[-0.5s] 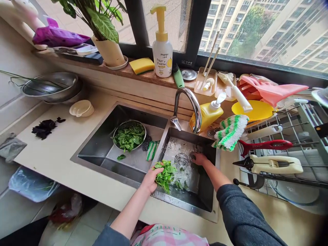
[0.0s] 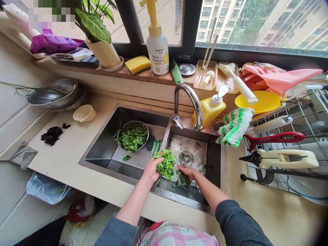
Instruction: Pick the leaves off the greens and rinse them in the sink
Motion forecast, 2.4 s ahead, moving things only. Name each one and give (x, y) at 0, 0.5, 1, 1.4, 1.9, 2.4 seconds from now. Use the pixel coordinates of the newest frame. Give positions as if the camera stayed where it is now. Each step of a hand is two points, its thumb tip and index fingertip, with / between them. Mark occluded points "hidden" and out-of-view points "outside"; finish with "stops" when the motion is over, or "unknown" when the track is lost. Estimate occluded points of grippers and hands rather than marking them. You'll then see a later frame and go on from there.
bunch of leafy green stems: (167, 164) (169, 172) (175, 169) (171, 171) (165, 174) (172, 174)
left hand: (164, 159)/(163, 154) (167, 168)/(165, 163) (178, 172)/(176, 162) (172, 166)/(169, 160) (165, 170)/(163, 164) (172, 170)/(168, 163)

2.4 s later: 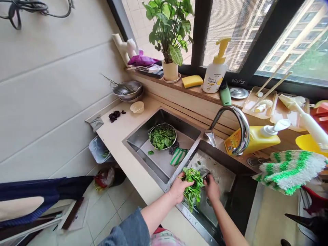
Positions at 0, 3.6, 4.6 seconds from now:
bunch of leafy green stems: (193, 186) (102, 149) (102, 149)
round metal sink stopper: (204, 176) (255, 236) (255, 236)
handful of leaf scraps: hidden (178, 187) (206, 165)
left hand: (194, 182)/(191, 174) (106, 157)/(110, 155) unknown
right hand: (204, 180)/(205, 177) (183, 186)/(185, 182) (202, 168)/(200, 167)

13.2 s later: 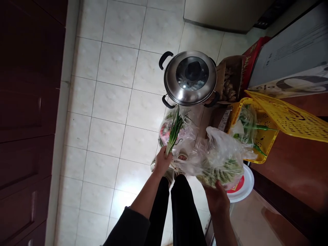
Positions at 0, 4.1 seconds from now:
right hand: (219, 179)/(218, 167) outside

